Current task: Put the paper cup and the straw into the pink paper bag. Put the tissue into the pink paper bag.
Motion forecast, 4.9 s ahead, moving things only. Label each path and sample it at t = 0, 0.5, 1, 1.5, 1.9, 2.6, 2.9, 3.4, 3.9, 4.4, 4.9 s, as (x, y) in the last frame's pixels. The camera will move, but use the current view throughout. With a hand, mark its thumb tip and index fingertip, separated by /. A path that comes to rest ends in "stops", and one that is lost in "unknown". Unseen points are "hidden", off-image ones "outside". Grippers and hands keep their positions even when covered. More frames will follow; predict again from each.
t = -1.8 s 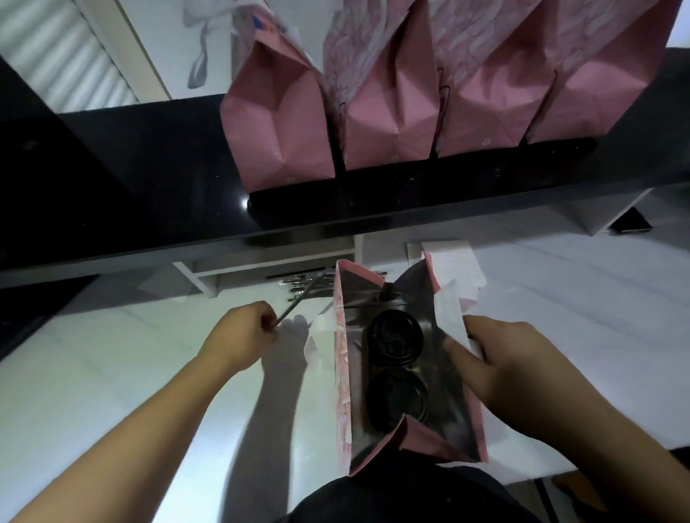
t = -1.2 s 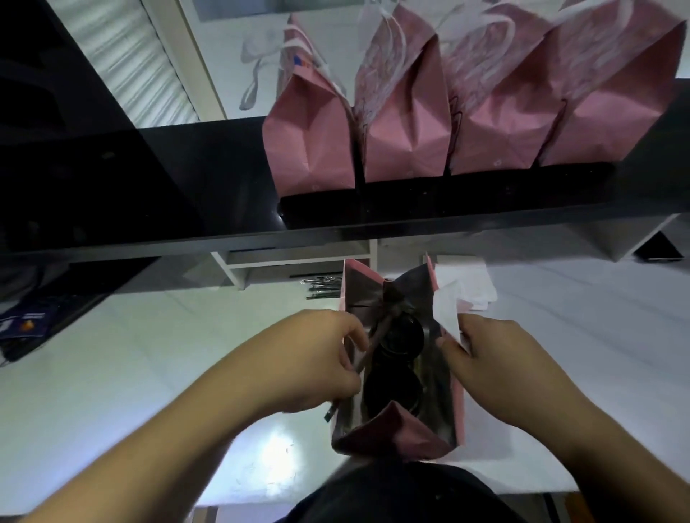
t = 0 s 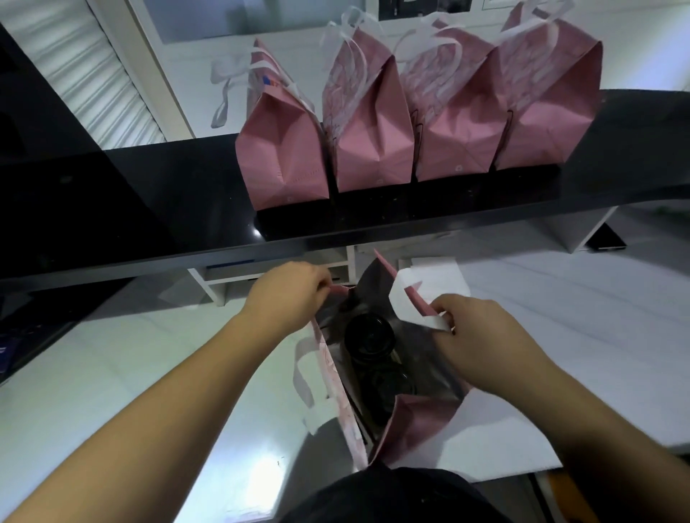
pink paper bag with white handles: (386, 372) (377, 354) (379, 351) (376, 350) (376, 339) (375, 338) (375, 339) (377, 342) (371, 349) (361, 345) (365, 346)
white tissue: (440, 277) (440, 277) (440, 277) (440, 277) (440, 277) (429, 281) (428, 278) (444, 258) (385, 325) (368, 341) (365, 342)
left hand: (332, 283)/(326, 289) (307, 332)/(292, 353) (300, 342)/(291, 364) (293, 301)/(294, 285) (293, 299)/(300, 288) (289, 301)/(297, 289) (288, 301)/(295, 289) (301, 306)/(310, 295) (306, 277)/(313, 285) (308, 270)/(315, 274) (302, 276)/(310, 280)
right hand: (437, 323)/(427, 321) (410, 277)/(383, 280) (391, 279)/(367, 278) (453, 241)/(439, 240) (442, 278)/(438, 272) (433, 279)/(426, 270) (432, 280)/(432, 275) (444, 250)/(444, 247) (387, 305)/(373, 310) (367, 321)/(357, 325) (364, 314)/(357, 302)

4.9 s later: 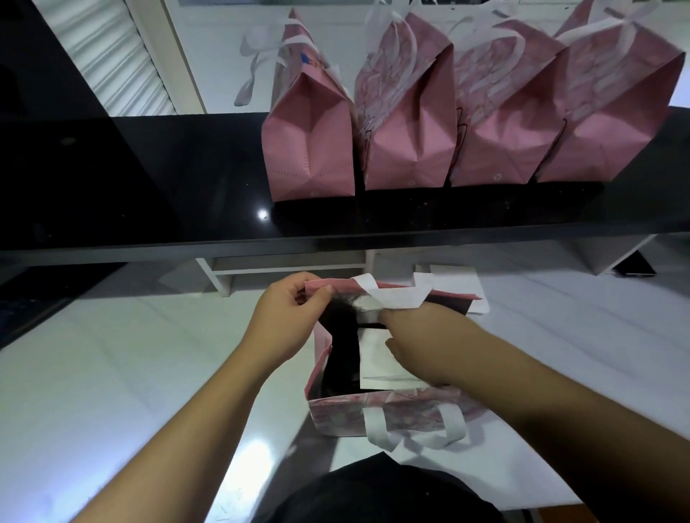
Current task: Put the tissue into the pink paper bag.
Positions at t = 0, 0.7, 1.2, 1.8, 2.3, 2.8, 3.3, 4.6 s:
pink paper bag with white handles: (390, 367) (409, 376) (402, 384) (399, 383) (405, 381) (405, 382) (406, 380) (403, 385)
white tissue: (390, 361) (410, 357) (410, 357) hidden hidden hidden hidden hidden
left hand: (327, 282)/(335, 287) (336, 396)/(335, 346) (336, 385)/(342, 345) (338, 364)/(336, 339) (365, 338)/(370, 303) (371, 302)/(362, 325) (342, 372)/(352, 334) (369, 346)/(368, 337)
right hand: (391, 331)/(382, 315) (480, 403)/(464, 343) (461, 372)/(448, 353) (454, 357)/(457, 332) (454, 353)/(447, 334) (453, 351)/(446, 331) (461, 351)/(459, 339) (437, 340)/(436, 336)

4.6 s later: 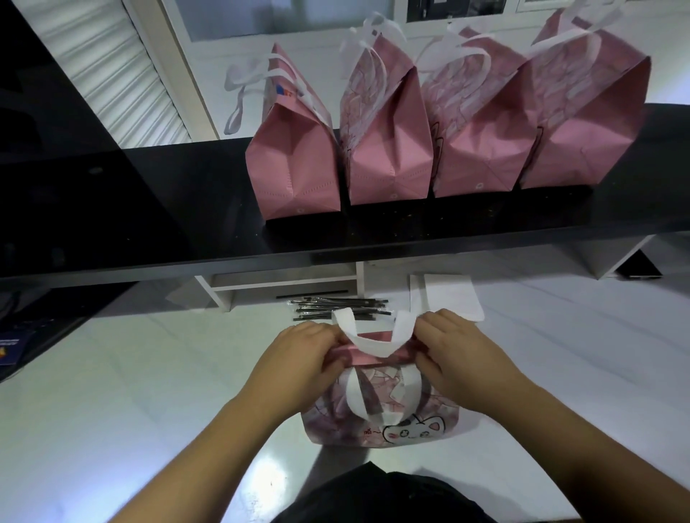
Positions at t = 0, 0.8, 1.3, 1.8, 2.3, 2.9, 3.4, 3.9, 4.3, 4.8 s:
pink paper bag with white handles: (381, 394) (381, 395) (379, 392) (375, 391) (371, 395) (431, 413) (573, 323) outside outside outside
left hand: (348, 356)/(347, 347) (373, 347)/(380, 340) (333, 354)/(333, 353) (303, 357)/(311, 347) (316, 350)/(321, 341) (360, 344)/(367, 319) (490, 336)/(501, 328) outside outside outside
right hand: (414, 349)/(413, 344) (396, 353)/(397, 349) (427, 348)/(418, 342) (450, 352)/(447, 349) (412, 363)/(398, 341) (490, 330)/(505, 358) outside outside outside outside

